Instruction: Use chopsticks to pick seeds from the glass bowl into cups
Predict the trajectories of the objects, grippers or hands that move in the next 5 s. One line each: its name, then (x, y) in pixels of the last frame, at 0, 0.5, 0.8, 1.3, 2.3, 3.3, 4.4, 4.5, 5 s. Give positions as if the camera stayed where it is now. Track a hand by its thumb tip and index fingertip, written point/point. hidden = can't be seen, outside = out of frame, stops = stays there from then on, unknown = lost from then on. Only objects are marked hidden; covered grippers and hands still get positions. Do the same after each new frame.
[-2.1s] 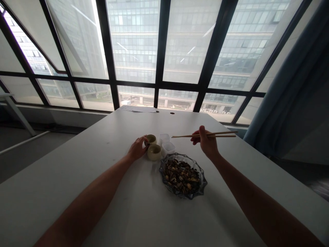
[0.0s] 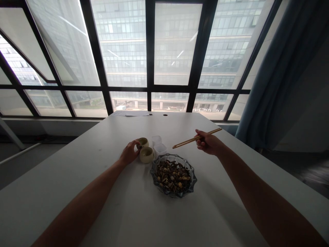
wooden chopsticks: (197, 138) (196, 130) (179, 133) (195, 137) (191, 147) stops
small brown seed: (173, 148) (165, 130) (157, 139) hidden hidden hidden hidden hidden hidden
right hand: (195, 131)/(197, 136) (194, 118)/(189, 129) (175, 125)/(173, 133) (186, 129)/(188, 140) (177, 149)/(185, 155) (177, 152)/(185, 157) (174, 154)/(183, 160) (174, 155)/(183, 160) (178, 150)/(185, 155)

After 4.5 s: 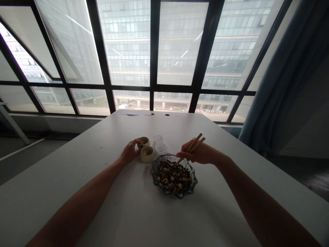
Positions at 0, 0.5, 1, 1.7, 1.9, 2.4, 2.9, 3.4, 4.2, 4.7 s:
wooden chopsticks: (191, 149) (192, 147) (197, 142) (198, 141) (199, 139) (201, 138) (200, 136) (201, 140) (204, 140) (200, 138)
dark seed: hidden hidden (174, 157) (174, 155) (173, 153) (172, 150) (170, 145) (169, 156) (168, 156) (170, 152)
left hand: (141, 148)/(140, 144) (141, 148)/(140, 144) (142, 148)/(141, 144) (149, 157)/(146, 146) (150, 160)/(150, 145) (150, 163)/(152, 147) (141, 144)/(141, 140) (144, 150)/(141, 147) (142, 148)/(140, 146) (142, 143)/(140, 140)
right hand: (175, 156)/(184, 161) (179, 150)/(186, 156) (192, 135)/(193, 143) (193, 134)/(194, 141) (194, 132)/(193, 140) (199, 129)/(196, 138) (197, 129)/(195, 136) (187, 139)/(189, 146) (188, 139)/(191, 148) (189, 134)/(190, 142)

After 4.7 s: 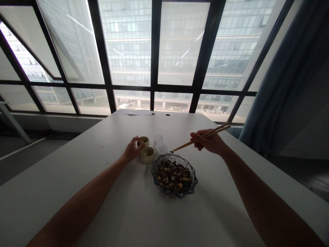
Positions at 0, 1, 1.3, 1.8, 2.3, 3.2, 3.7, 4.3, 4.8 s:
wooden chopsticks: (202, 139) (210, 132) (206, 134) (201, 139) (192, 145) (190, 147) (190, 150) (192, 149) (196, 145)
clear plastic cup: (162, 150) (167, 145) (167, 146) (164, 149) stops
dark seed: (171, 152) (175, 139) (173, 141) hidden hidden hidden hidden hidden hidden
left hand: (143, 143)/(141, 140) (164, 153)/(164, 152) (166, 153)/(165, 151) (165, 154)/(161, 149) (153, 153)/(151, 147) (151, 154)/(147, 146) stops
right hand: (190, 134)/(191, 143) (205, 124)/(201, 132) (199, 127)/(196, 135) (196, 130)/(194, 141) (181, 145)/(185, 151) (177, 149)/(182, 154) (176, 154)/(183, 159) (177, 152)/(185, 158) (187, 141)/(189, 149)

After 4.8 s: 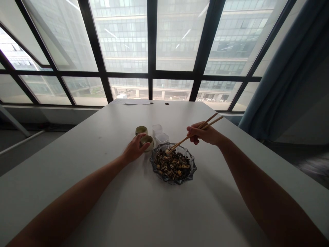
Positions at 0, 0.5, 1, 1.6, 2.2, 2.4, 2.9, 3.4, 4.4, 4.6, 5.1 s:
wooden chopsticks: (195, 132) (196, 134) (198, 131) (196, 127) (183, 123) (181, 125) (204, 142) (207, 152) (210, 154) (217, 152) (214, 156)
pale seed: (168, 152) (170, 152) (170, 146) (168, 134) (157, 124) hidden hidden hidden hidden hidden hidden
left hand: (149, 143)/(146, 136) (149, 143)/(146, 135) (149, 143)/(146, 136) (150, 150)/(148, 135) (151, 148)/(147, 133) (152, 148)/(148, 134) (138, 136)/(142, 132) (138, 139)/(142, 140) (139, 137)/(143, 134) (139, 137)/(143, 132) (138, 136)/(137, 128)
right hand: (187, 128)/(189, 137) (191, 127)/(192, 135) (195, 123)/(194, 131) (195, 119)/(194, 126) (177, 115)/(177, 123) (176, 118)/(176, 125) (198, 133)/(195, 140) (199, 143)/(195, 150) (196, 148)/(196, 155) (204, 143)/(203, 153) (202, 149)/(203, 159)

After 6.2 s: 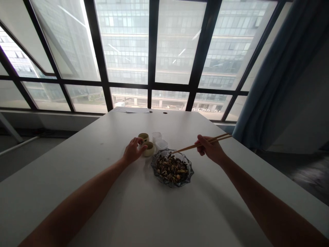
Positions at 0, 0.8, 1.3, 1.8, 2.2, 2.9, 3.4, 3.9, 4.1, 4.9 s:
wooden chopsticks: (202, 144) (187, 133) (187, 132) (186, 131) (185, 132) (187, 126) (175, 130) (170, 134) (176, 131) (182, 135)
dark seed: hidden (165, 142) (165, 141) (163, 141) (163, 140) (162, 128) (151, 134) hidden hidden hidden
left hand: (146, 145)/(142, 141) (138, 141)/(140, 137) (139, 146)/(140, 141) (140, 143)/(139, 142) (143, 142)/(140, 137) (143, 144)/(142, 133) (145, 146)/(144, 134) (144, 144)/(142, 133) (143, 144)/(141, 134) (144, 139)/(141, 133)
right hand: (198, 136)/(196, 144) (186, 125)/(186, 132) (187, 125)/(185, 132) (186, 124)/(184, 131) (185, 124)/(184, 131) (190, 117)/(186, 125) (173, 124)/(171, 131) (166, 130)/(164, 135) (174, 123)/(171, 133) (171, 133)/(178, 141)

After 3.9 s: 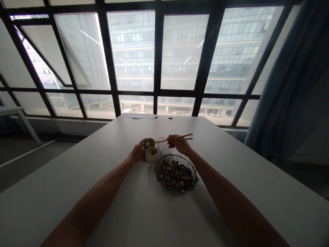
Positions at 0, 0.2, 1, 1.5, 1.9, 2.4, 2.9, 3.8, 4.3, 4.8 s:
wooden chopsticks: (174, 139) (180, 136) (186, 141) (184, 143) (185, 145) (184, 145) (185, 142) (192, 134) (194, 131) (182, 136)
pale seed: hidden hidden hidden hidden hidden hidden (172, 165) (167, 149) (168, 134) (162, 141)
left hand: (148, 149)/(147, 139) (148, 149)/(145, 139) (148, 144)/(146, 139) (150, 148)/(149, 139) (150, 146)/(149, 140) (157, 157)/(153, 149) (157, 158)/(152, 145) stops
right hand: (170, 135)/(168, 141) (177, 128)/(174, 138) (175, 138)/(182, 146) (173, 141)/(180, 148) (174, 147)/(180, 152) (174, 143)/(180, 150) (175, 139)/(181, 147) (186, 127)/(186, 136) (191, 122)/(187, 131) (179, 129)/(177, 136)

